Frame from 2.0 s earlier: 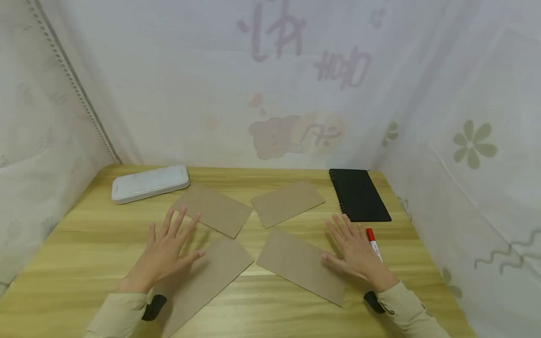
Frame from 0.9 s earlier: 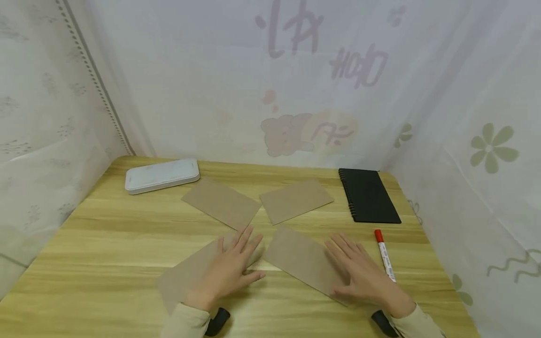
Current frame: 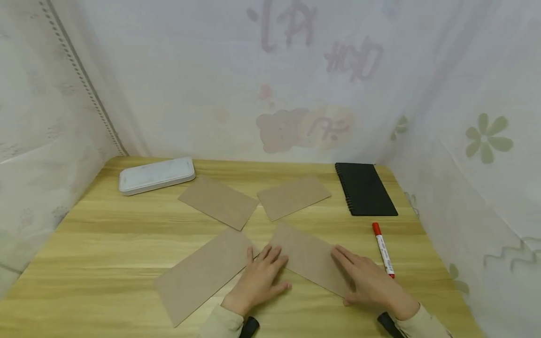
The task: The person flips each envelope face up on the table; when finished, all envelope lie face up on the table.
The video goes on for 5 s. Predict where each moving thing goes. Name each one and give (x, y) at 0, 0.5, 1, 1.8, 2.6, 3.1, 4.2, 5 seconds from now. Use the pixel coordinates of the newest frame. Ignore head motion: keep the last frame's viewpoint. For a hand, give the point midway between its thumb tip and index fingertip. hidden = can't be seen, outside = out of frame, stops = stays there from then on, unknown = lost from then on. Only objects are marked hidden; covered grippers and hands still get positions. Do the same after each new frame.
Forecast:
brown paper envelope: (307, 257) (308, 257) (310, 256) (312, 251) (318, 241) (319, 238) (312, 251) (311, 254)
left hand: (283, 273) (282, 270) (274, 265) (275, 254) (278, 231) (280, 210) (277, 240) (276, 247)
right hand: (331, 280) (334, 279) (337, 280) (343, 268) (358, 250) (362, 243) (351, 247) (343, 255)

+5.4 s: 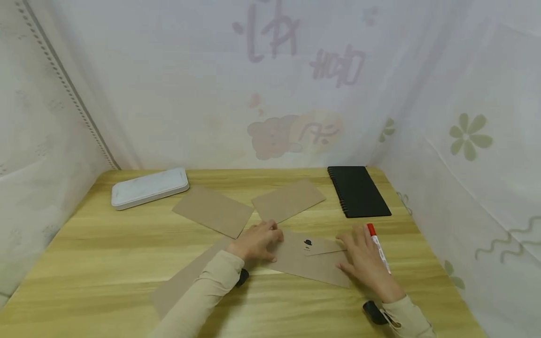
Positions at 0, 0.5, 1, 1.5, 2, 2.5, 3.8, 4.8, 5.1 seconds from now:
left hand: (273, 253) (269, 254) (196, 289) (172, 316) (173, 325) (169, 322) (158, 305) (137, 310) (137, 294)
right hand: (335, 253) (333, 256) (321, 252) (274, 258) (241, 265) (241, 261) (240, 257) (239, 251) (237, 243)

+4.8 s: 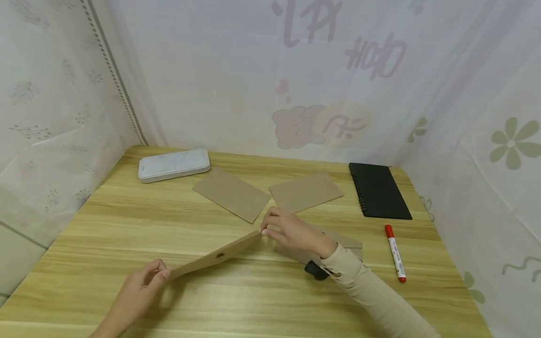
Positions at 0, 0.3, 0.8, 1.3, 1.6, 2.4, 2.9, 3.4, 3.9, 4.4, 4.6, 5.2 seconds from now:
left hand: (158, 277) (158, 263) (167, 255) (184, 272) (178, 273) (183, 277) (182, 278) (187, 254) (220, 220) (240, 217) (243, 216) (238, 215)
right hand: (256, 235) (255, 227) (257, 223) (255, 226) (253, 226) (251, 251) (251, 250) (264, 226) (271, 212) (264, 200) (263, 198) (260, 199)

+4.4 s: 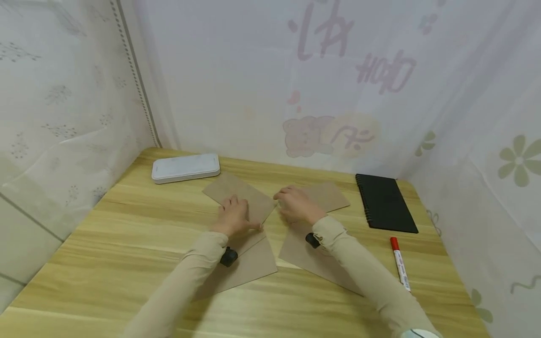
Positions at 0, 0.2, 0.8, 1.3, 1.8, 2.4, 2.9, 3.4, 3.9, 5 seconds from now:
brown paper envelope: (240, 198) (240, 199) (239, 195) (237, 194) (236, 191) (234, 189) (241, 188) (246, 183) (245, 179) (246, 191)
left hand: (248, 220) (250, 219) (246, 218) (244, 211) (244, 206) (239, 198) (229, 192) (222, 182) (221, 178) (214, 191)
right hand: (272, 205) (271, 203) (267, 204) (263, 202) (255, 205) (253, 202) (262, 191) (265, 183) (260, 181) (270, 182)

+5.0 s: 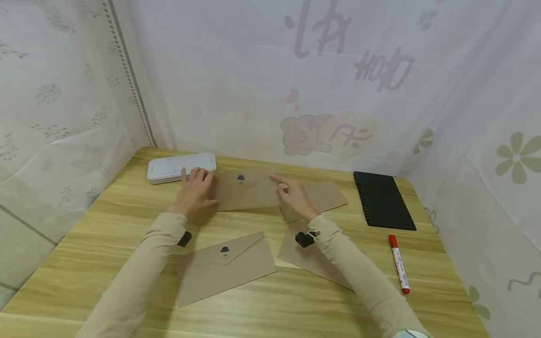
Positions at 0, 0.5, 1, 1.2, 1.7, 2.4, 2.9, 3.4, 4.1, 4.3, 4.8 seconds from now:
brown paper envelope: (243, 191) (240, 197) (237, 203) stops
left hand: (210, 191) (208, 197) (207, 200) (209, 200) (217, 202) (234, 191) (271, 209) (287, 213) (288, 213) (287, 209) (285, 203)
right hand: (268, 182) (259, 195) (255, 205) (259, 213) (255, 222) (283, 199) (311, 209) (315, 206) (315, 206) (316, 205) (330, 197)

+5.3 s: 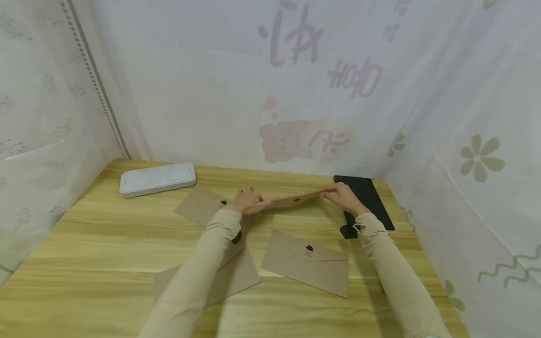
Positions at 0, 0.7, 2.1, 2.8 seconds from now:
brown paper envelope: (293, 199) (294, 193) (298, 202) (296, 211)
left hand: (262, 204) (255, 193) (267, 197) (268, 212)

